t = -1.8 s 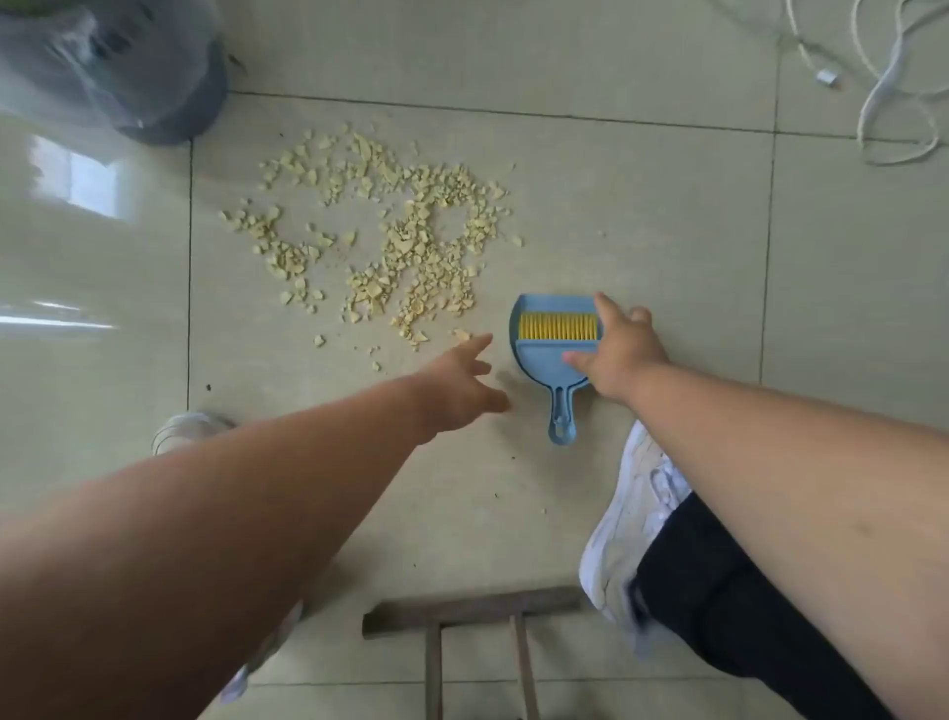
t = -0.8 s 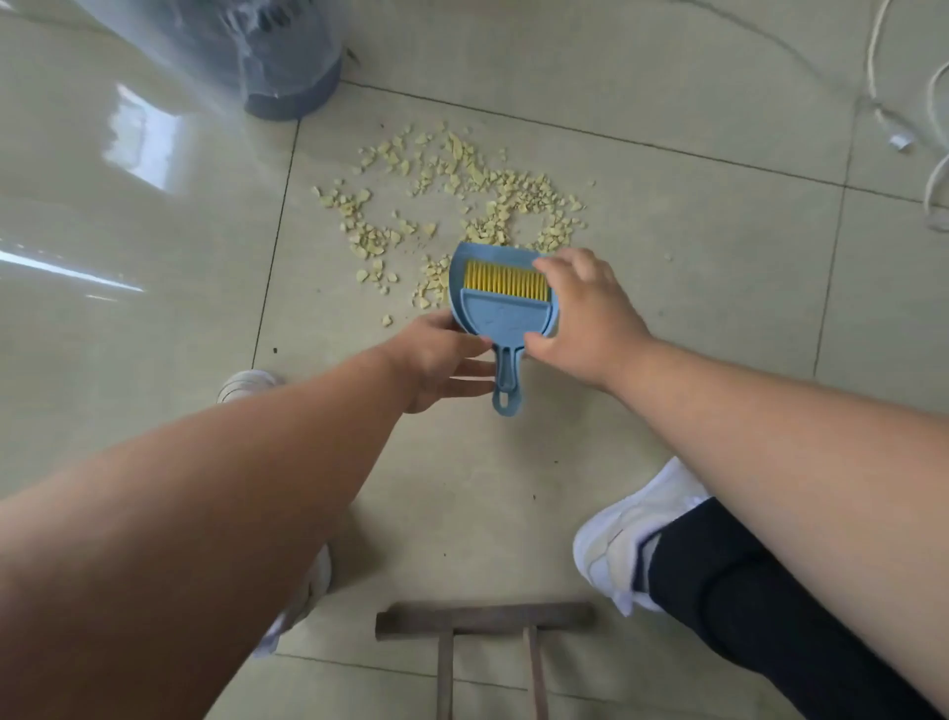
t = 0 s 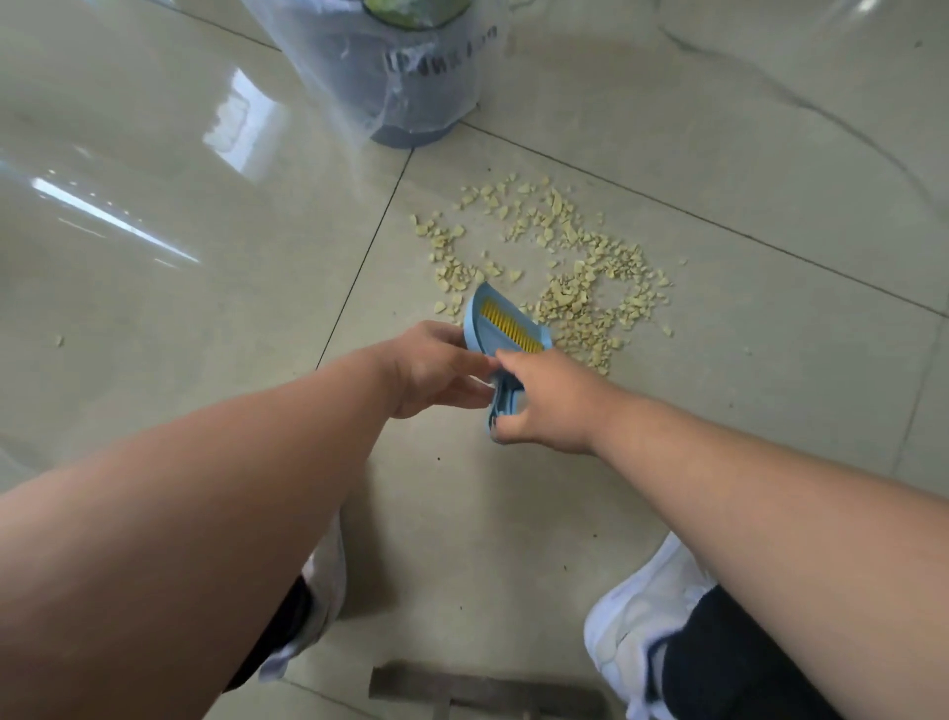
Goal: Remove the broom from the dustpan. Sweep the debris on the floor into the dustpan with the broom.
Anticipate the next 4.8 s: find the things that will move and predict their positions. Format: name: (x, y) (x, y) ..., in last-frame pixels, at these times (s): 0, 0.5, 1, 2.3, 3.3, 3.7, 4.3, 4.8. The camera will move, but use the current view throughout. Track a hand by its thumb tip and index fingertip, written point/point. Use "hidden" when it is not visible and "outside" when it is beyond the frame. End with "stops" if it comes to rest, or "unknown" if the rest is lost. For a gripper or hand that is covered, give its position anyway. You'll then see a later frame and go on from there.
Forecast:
small blue dustpan: (501, 336) (538, 318) (512, 327) (357, 331) (427, 320) (473, 323) (473, 328) (503, 345)
blue hand broom with yellow bristles: (506, 338) (534, 315) (527, 318) (676, 266) (585, 271) (520, 302) (644, 283) (550, 328)
pale yellow debris flakes: (552, 270) (552, 270) (552, 270) (552, 270) (534, 289) (531, 275) (534, 307) (518, 321)
left hand: (490, 371)/(501, 363) (516, 367)/(532, 351) (509, 358)/(519, 345) (314, 356)/(321, 347) (365, 331)/(372, 349) (415, 329)/(419, 343) (415, 329)/(421, 340) (445, 346)/(450, 359)
right hand: (490, 430)/(499, 392) (509, 432)/(541, 293) (528, 377)/(517, 290) (707, 262)/(717, 283) (592, 292)/(593, 258) (536, 343)/(522, 302) (660, 306)/(656, 275) (549, 373)/(546, 332)

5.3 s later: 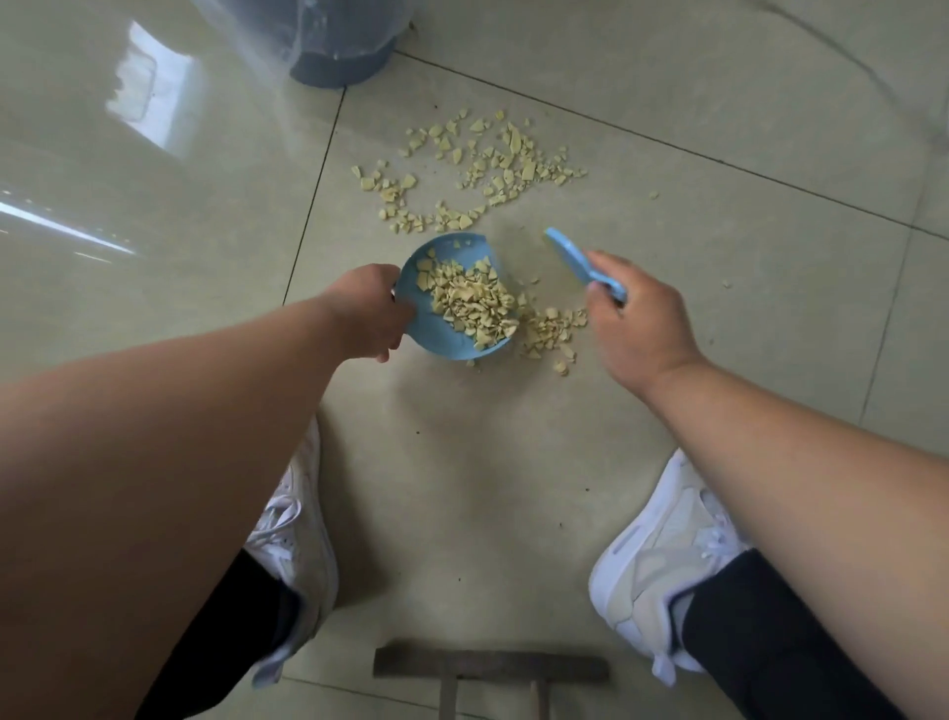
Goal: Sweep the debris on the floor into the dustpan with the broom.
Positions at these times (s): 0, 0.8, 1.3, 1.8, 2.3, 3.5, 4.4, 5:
small blue dustpan: (452, 297) (342, 322) (417, 335) (459, 338) (398, 330) (450, 374) (474, 311) (437, 268)
blue hand broom with yellow bristles: (572, 257) (573, 320) (514, 308) (495, 303) (585, 253) (546, 353) (546, 284) (579, 125)
pale yellow debris flakes: (474, 282) (363, 322) (435, 338) (464, 339) (407, 330) (456, 373) (480, 312) (444, 269)
left hand: (398, 308)/(405, 312) (287, 317)/(298, 317) (352, 338)/(360, 342) (408, 342)/(411, 352) (351, 335)/(354, 344) (407, 371)/(402, 378) (432, 329)/(433, 341) (393, 290)/(398, 305)
right hand: (595, 285)/(590, 256) (568, 348)/(574, 319) (517, 331)/(518, 321) (514, 302)/(503, 287) (597, 268)/(590, 264) (546, 384)/(550, 355) (570, 286)/(555, 269) (593, 146)/(589, 123)

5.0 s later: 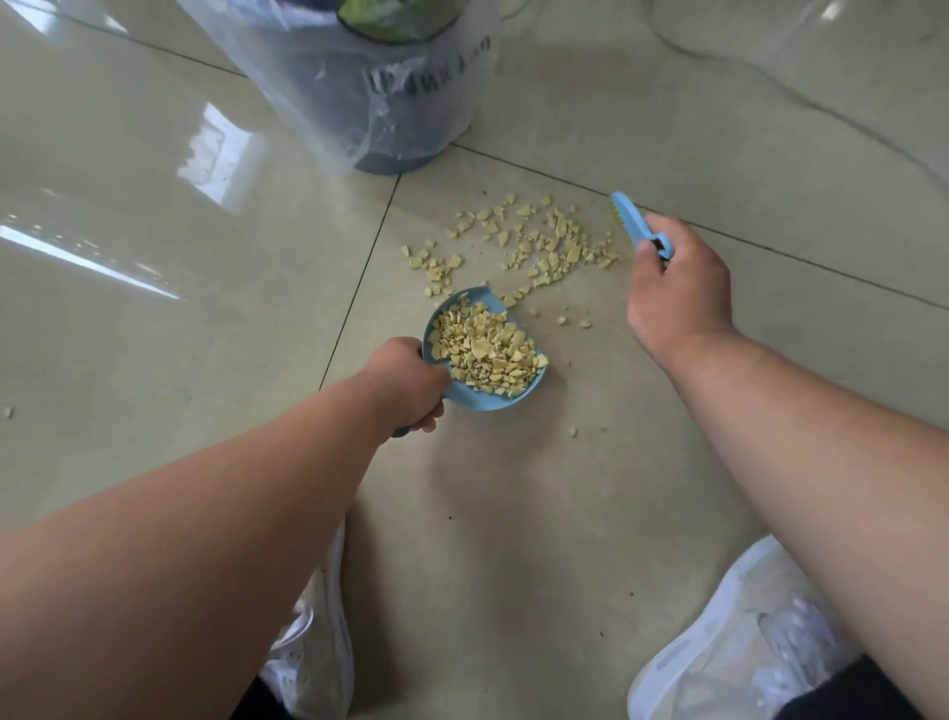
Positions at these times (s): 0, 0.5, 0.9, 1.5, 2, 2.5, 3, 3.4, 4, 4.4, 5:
small blue dustpan: (480, 350) (425, 363) (423, 364) (427, 362) (425, 365) (414, 370) (419, 365) (412, 385) (516, 350) (522, 353) (498, 351)
blue hand broom with yellow bristles: (633, 223) (544, 250) (566, 231) (515, 284) (457, 220) (486, 303) (527, 250) (487, 342) (656, 254) (558, 314) (507, 346)
pale yellow debris flakes: (486, 349) (427, 353) (428, 353) (429, 351) (426, 356) (413, 362) (426, 360) (423, 380) (548, 340) (549, 348) (548, 378)
left hand: (436, 372)/(439, 385) (384, 385)/(390, 392) (387, 379)/(390, 384) (387, 378)/(388, 381) (387, 381)/(384, 385) (374, 387)/(370, 395) (373, 386)/(376, 395) (369, 397)/(365, 409) (464, 365)/(457, 378) (471, 362)/(469, 388) (442, 373)/(446, 387)
right hand: (648, 244)/(642, 220) (573, 288)/(552, 256) (598, 269)/(581, 233) (562, 332)/(517, 302) (500, 255)/(470, 221) (547, 335)/(501, 324) (576, 287)/(534, 257) (541, 372)/(499, 365) (681, 282)/(661, 257) (580, 351)/(559, 313) (537, 312)/(527, 328)

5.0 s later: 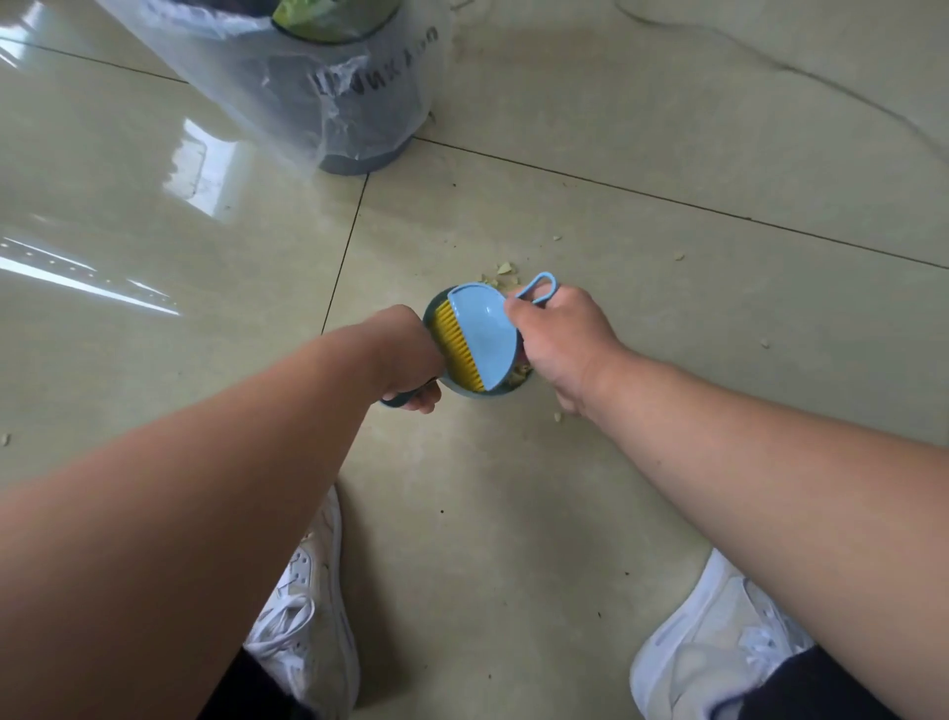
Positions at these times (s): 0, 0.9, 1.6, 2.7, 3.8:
small blue dustpan: (474, 343) (407, 358) (384, 375) (371, 371) (409, 363)
blue hand broom with yellow bristles: (479, 337) (472, 300) (501, 318) (602, 191) (680, 255)
pale yellow debris flakes: (516, 367) (488, 379) stops
left hand: (419, 369)/(425, 382) (343, 384)/(356, 395) (326, 399)/(334, 410) (318, 392)/(323, 407) (359, 385)/(362, 398)
right hand: (504, 301)/(499, 317) (504, 301)/(502, 302) (527, 308)/(525, 308) (631, 202)/(624, 190) (692, 293)/(690, 293)

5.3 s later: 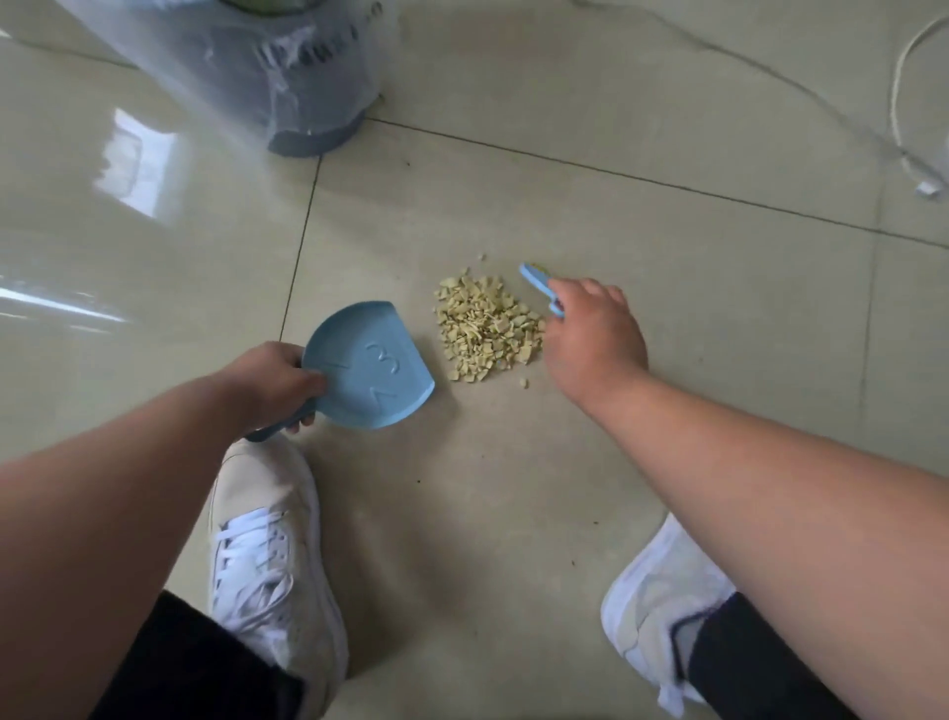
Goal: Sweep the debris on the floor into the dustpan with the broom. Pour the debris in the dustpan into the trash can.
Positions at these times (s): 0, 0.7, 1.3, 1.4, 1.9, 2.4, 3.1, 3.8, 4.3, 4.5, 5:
small blue dustpan: (365, 365) (370, 371) (413, 356) (420, 357) (422, 369) (429, 385) (461, 374) (452, 240) (414, 177) (341, 95) outside
blue hand broom with yellow bristles: (540, 285) (524, 337) (483, 299) (462, 308) (435, 322) (537, 334) (494, 341) (566, 173) (539, 105) outside outside
pale yellow debris flakes: (486, 327) (469, 325) (465, 326) (451, 325) (428, 360) (455, 376) (467, 366) (474, 236) (438, 181) (374, 102) outside
left hand: (308, 390)/(313, 406) (318, 394)/(321, 406) (350, 365)/(358, 379) (358, 368)/(366, 381) (367, 385)/(365, 408) (378, 390)/(366, 414) (415, 387)/(405, 421) (396, 251)/(362, 297) (356, 188)/(321, 225) (278, 107)/(232, 150) outside
right hand: (561, 318)/(551, 294) (553, 313)/(531, 315) (496, 324)/(497, 307) (472, 341)/(475, 326) (459, 357)/(454, 325) (529, 367)/(541, 345) (504, 369)/(505, 337) (619, 90)/(595, 106) (589, 16)/(574, 58) outside outside

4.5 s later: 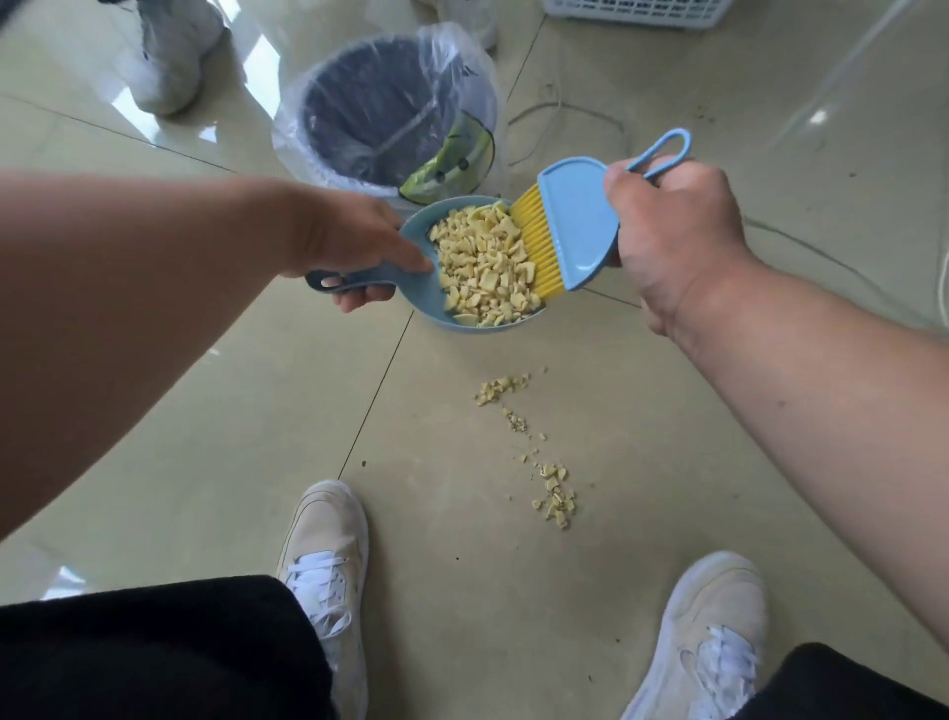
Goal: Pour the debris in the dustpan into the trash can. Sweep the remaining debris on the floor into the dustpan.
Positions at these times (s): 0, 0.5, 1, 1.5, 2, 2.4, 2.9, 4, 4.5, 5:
small blue dustpan: (466, 264) (356, 117) (383, 108) (383, 61) (471, 249) (493, 404) (415, 415) (399, 452) (404, 472) (404, 461)
blue hand broom with yellow bristles: (571, 223) (440, 66) (457, 113) (470, 67) (589, 251) (602, 388) (554, 355) (533, 476) (554, 599) (540, 453)
pale yellow debris flakes: (485, 266) (372, 119) (407, 123) (410, 162) (410, 162) (410, 162) (410, 162) hidden hidden hidden
left hand: (424, 271)/(385, 288) (311, 119)/(280, 138) (328, 77)/(315, 91) (315, 64)/(309, 88) (425, 267)/(406, 291) (454, 417)/(434, 431) (360, 418)/(359, 435) (345, 450)/(338, 473) (352, 462)/(340, 482) (352, 453)/(341, 476)
right hand: (607, 172)/(597, 201) outside/(460, 36) (472, 89)/(471, 103) (500, 65)/(491, 53) (641, 252)/(624, 230) (639, 395)/(634, 379) (576, 347)/(571, 342) (574, 508)/(546, 498) (593, 596)/(561, 591) (557, 437)/(548, 431)

